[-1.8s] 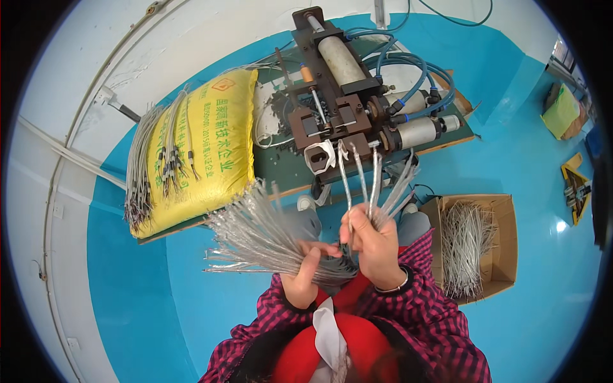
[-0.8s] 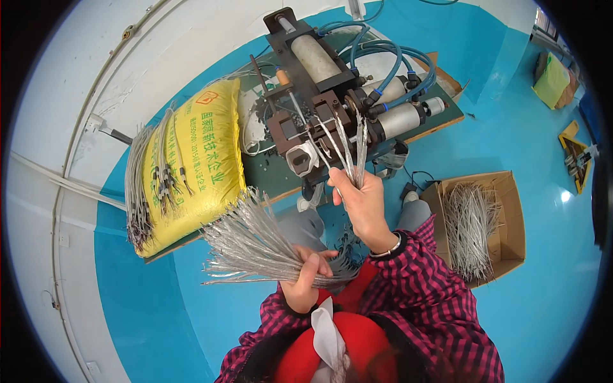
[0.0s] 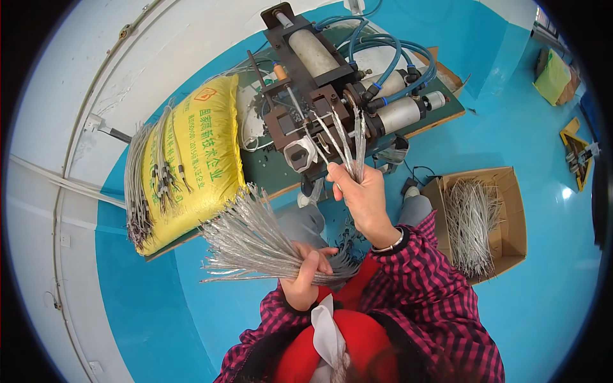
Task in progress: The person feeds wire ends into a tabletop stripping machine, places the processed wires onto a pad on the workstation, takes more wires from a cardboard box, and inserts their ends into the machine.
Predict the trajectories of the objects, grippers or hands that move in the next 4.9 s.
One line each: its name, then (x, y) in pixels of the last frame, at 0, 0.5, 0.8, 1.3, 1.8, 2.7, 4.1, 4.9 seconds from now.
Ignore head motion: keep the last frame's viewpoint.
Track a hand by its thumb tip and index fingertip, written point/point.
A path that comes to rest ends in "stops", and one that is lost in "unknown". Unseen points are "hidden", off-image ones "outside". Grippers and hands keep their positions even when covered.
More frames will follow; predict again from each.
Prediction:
small bundle of silver wires: (356, 170) (352, 171) (365, 191) (344, 219) (345, 216) (360, 173) hidden (363, 216)
right hand: (332, 165)/(331, 180) (332, 168)/(328, 180) (343, 194)/(338, 205) (318, 240)/(318, 225) (321, 219)/(315, 228) (337, 170)/(334, 180) unknown

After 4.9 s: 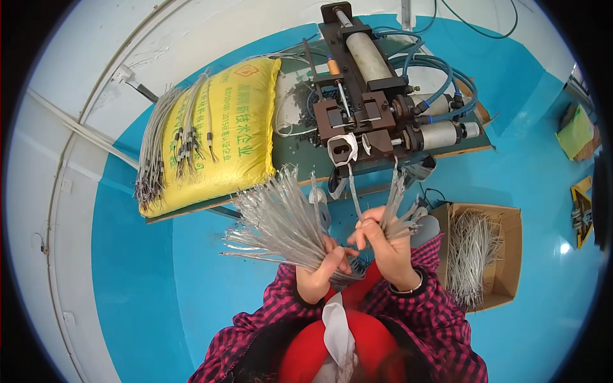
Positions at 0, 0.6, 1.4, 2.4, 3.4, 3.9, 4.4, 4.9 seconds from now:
large bundle of silver wires: (292, 237) (294, 236) (286, 237) (287, 237) (291, 236) (291, 235) (280, 238) (260, 243)
small bundle of silver wires: (391, 222) (371, 229) (394, 189) (385, 178) (396, 204) (384, 212) (403, 183) (427, 166)
left hand: (337, 250)/(333, 254) (340, 251)/(340, 241) (335, 248)/(331, 248) (337, 250)/(333, 251) (339, 251)/(334, 254) (339, 251)/(334, 253) (330, 251)/(325, 255) (306, 252)/(304, 256)
right hand: (367, 222)/(360, 223) (348, 230)/(343, 233) (376, 178)/(373, 191) (369, 170)/(365, 182) (375, 198)/(369, 201) (369, 212)/(362, 213) (388, 185)/(382, 201) (474, 93)/(454, 123)

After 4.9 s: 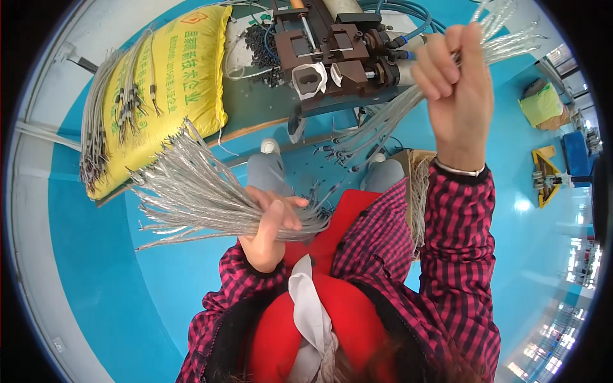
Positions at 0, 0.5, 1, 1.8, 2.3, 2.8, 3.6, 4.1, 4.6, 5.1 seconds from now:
large bundle of silver wires: (218, 199) (207, 206) (200, 204) (205, 235) (195, 209) (190, 204) (199, 205) (205, 213) (213, 214) (221, 216)
small bundle of silver wires: (407, 101) (424, 86) (377, 72) hidden (85, 88) (129, 77) (127, 85) stops
single silver wire: hidden hidden hidden hidden hidden hidden (186, 60) (177, 69) (173, 69) (186, 30)
left hand: (275, 203)/(273, 208) (263, 205)/(260, 210) (246, 208)/(244, 214) (239, 244)/(226, 243) (221, 213)/(211, 215) (214, 206)/(205, 207) (231, 214)/(216, 214) (241, 221)/(228, 217) unknown

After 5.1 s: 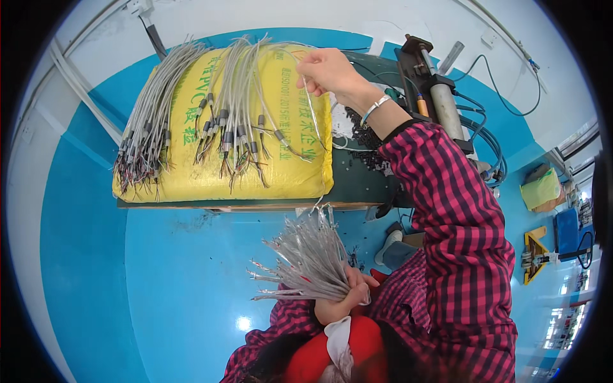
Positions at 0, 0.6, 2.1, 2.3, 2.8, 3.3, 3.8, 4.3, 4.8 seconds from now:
large bundle of silver wires: (320, 270) (325, 273) (366, 268) (384, 260) (398, 254) (397, 246) (380, 247) (415, 226) (421, 225)
single silver wire: (303, 75) (327, 79) (530, 240) (513, 268) hidden hidden hidden hidden hidden
left hand: (362, 286)/(351, 284) (366, 289)/(356, 288) (387, 274)/(381, 274) (396, 265)/(390, 265) (402, 254)/(394, 261) (417, 261)/(409, 264) (418, 288)/(417, 239) (265, 165)/(261, 162) (211, 130)/(204, 134)
right hand: (297, 68)/(300, 76) (334, 85)/(332, 84) (534, 253)/(530, 247) (512, 279)/(510, 276) (453, 278)/(456, 271) (368, 289)/(378, 266) (374, 281)/(380, 267) (385, 264)/(393, 255) (390, 262)/(398, 255)

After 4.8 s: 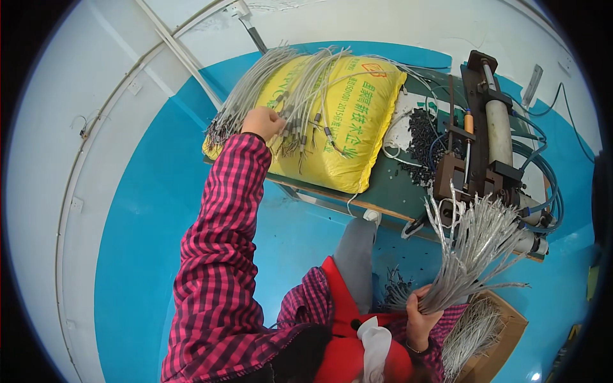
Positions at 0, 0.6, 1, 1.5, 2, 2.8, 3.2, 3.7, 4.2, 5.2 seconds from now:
large bundle of silver wires: (458, 268) (449, 263) (443, 264) (446, 264) (439, 265) (431, 262) (434, 259) (434, 256) (427, 254) (396, 218)
single silver wire: hidden hidden hidden hidden hidden hidden (285, 76) (278, 60) (255, 34) outside
left hand: (281, 121)/(275, 124) (301, 94)/(294, 94) (318, 88)/(312, 85) (299, 79)/(291, 77) (290, 71)/(293, 75) (281, 65)/(287, 58) (284, 74)/(287, 75) (278, 60)/(274, 64) (255, 37)/(249, 40) (507, 381)/(506, 376)
right hand: (409, 297)/(420, 292) (405, 294)/(412, 293) (404, 295)/(410, 291) (402, 295)/(411, 290) (397, 295)/(407, 290) (395, 293)/(401, 290) (396, 290)/(402, 290) (396, 291)/(403, 287) (394, 288)/(401, 287) (376, 282)/(389, 275)

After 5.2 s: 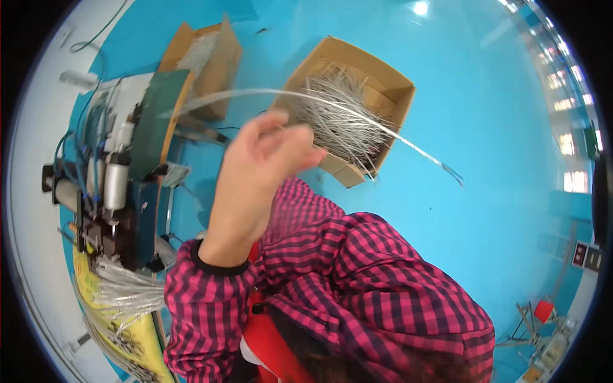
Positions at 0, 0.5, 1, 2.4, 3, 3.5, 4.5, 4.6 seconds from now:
large bundle of silver wires: (142, 290) (162, 276) (164, 316) (172, 255) (175, 283) (178, 283) (167, 302) (168, 302)
left hand: (293, 129)/(296, 124) (255, 318)/(259, 306) (188, 302)/(179, 284) (224, 244)/(216, 252) (222, 262)/(215, 268) (209, 272)/(204, 276) (187, 286)/(190, 288) (188, 285)/(191, 289)
right hand: (203, 294)/(198, 280) (201, 289)/(197, 274) (205, 314)/(191, 297) (375, 154)/(377, 151) (359, 129)/(366, 126) (210, 203)/(210, 200) (163, 266)/(165, 272) (163, 266)/(166, 273)

